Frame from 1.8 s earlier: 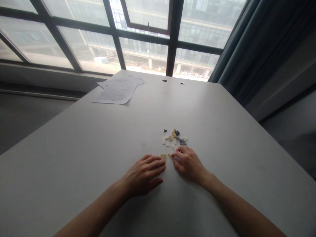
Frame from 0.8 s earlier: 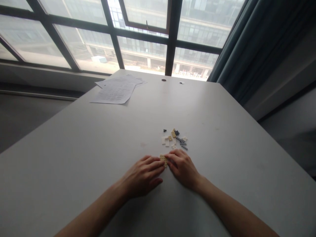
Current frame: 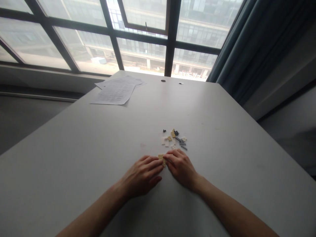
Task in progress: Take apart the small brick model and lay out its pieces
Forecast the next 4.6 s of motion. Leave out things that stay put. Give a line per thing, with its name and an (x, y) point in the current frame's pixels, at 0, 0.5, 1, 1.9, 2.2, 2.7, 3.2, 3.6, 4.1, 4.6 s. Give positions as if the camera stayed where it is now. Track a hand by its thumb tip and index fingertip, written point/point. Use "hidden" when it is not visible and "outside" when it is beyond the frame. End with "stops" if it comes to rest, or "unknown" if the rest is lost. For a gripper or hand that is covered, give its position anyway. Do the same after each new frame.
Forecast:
medium tan plate: (173, 134) (173, 134) (173, 134) (174, 134) (173, 134) (171, 157) (172, 159) (172, 158) (174, 163) (174, 164)
left hand: (160, 176)/(166, 169) (160, 175)/(166, 169) (160, 175)/(166, 168) (174, 136)/(174, 134) (173, 139)/(172, 134) (167, 156)/(168, 155) (170, 158)/(170, 170) (168, 155)/(169, 169) (161, 170)/(164, 152) (163, 167)/(167, 153)
right hand: (167, 161)/(162, 158) (166, 160)/(160, 157) (171, 159)/(165, 151) (183, 150)/(181, 146) (181, 151)/(181, 144) (171, 161)/(171, 154) (175, 158)/(174, 161) (171, 164)/(173, 153) (177, 168)/(172, 158) (176, 168)/(171, 158)

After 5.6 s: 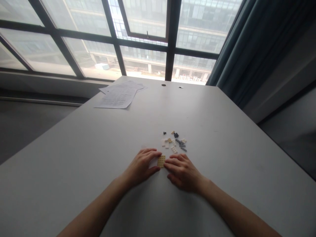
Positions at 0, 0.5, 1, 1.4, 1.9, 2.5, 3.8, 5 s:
thin gray strip: (178, 140) (178, 140) (178, 140) (178, 140) (177, 140) (169, 163) (171, 165) (174, 162)
left hand: (159, 167)/(161, 155) (159, 167)/(161, 153) (165, 176)/(169, 160) (168, 180)/(173, 164) (164, 168)/(166, 160) (164, 167)/(167, 164) (164, 167)/(168, 164) (170, 175)/(174, 167)
right hand: (169, 176)/(163, 166) (175, 166)/(171, 158) (174, 167)/(172, 160) (178, 155)/(177, 148) (177, 142)/(176, 141) (170, 166)/(172, 161) (176, 168)/(172, 162) (175, 168)/(174, 159)

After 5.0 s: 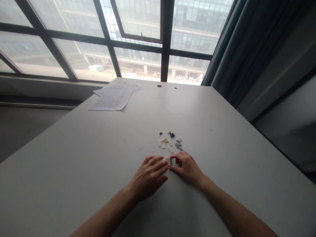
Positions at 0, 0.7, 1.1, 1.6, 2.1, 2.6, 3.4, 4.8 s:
small tan plate: (166, 140) (166, 140) (166, 140) (166, 140) (165, 141) (167, 145) (162, 166) (163, 164)
right hand: (172, 168)/(170, 159) (170, 169)/(169, 154) (169, 168)/(167, 158) (175, 154)/(175, 143) (166, 140)/(164, 140) (167, 145)/(168, 144) (164, 166)/(164, 158) (163, 170)/(164, 159)

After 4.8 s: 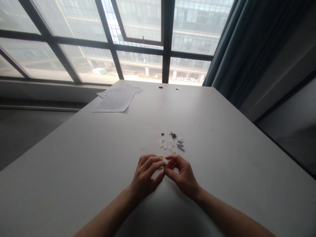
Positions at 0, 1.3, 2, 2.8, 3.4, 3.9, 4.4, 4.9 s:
small tan plate: (165, 164) (165, 165) (166, 165) (180, 158) (179, 163) stops
left hand: (163, 171)/(165, 166) (165, 169)/(163, 162) (163, 168)/(165, 162) (165, 169)/(165, 162) (168, 175)/(168, 165) (161, 164)/(163, 160) (158, 160)/(159, 157) (162, 157)/(163, 153)
right hand: (166, 170)/(166, 159) (168, 164)/(170, 161) (167, 168)/(163, 160) (182, 161)/(180, 156) (181, 166)/(179, 161) (181, 166)/(179, 161) (181, 164)/(180, 159) (184, 162)/(182, 158)

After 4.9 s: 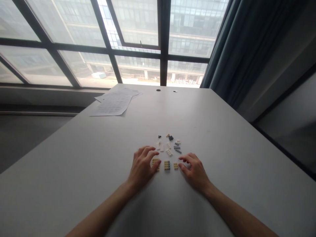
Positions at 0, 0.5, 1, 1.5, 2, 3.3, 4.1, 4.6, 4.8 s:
small white plate: (169, 153) (169, 152) (172, 151) (173, 167) (168, 180) (167, 181) (185, 162) stops
left hand: (158, 159)/(159, 155) (172, 154)/(166, 151) (172, 154)/(171, 149) (173, 171)/(173, 165) (170, 182)/(168, 178) (168, 182)/(168, 178) (165, 178)/(166, 174) (162, 175)/(165, 173) (161, 175)/(164, 173)
right hand: (181, 164)/(179, 160) (181, 163)/(179, 161) (183, 159)/(181, 157) (176, 169)/(172, 175) (170, 183)/(168, 185) (169, 182)/(167, 190) (187, 164)/(183, 159) stops

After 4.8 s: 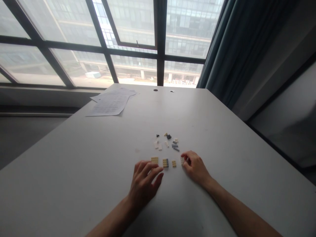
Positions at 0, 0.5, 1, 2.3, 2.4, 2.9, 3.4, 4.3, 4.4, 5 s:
large white plate: hidden hidden (154, 147) (170, 153) (173, 157) (178, 164) (176, 166) (160, 153) (159, 151) hidden
left hand: (160, 172)/(163, 171) (157, 167)/(159, 164) (159, 148)/(154, 142) (170, 157)/(170, 149) (174, 161)/(173, 153) (178, 168)/(179, 160) (177, 171)/(178, 160) unknown
right hand: (186, 162)/(182, 159) (186, 161)/(181, 158) (183, 160)/(181, 158) (183, 155)/(177, 154) (185, 156)/(174, 157) (182, 163)/(175, 165) (180, 166)/(171, 166) (180, 160)/(173, 161) (180, 160)/(174, 160) (185, 154)/(183, 152)

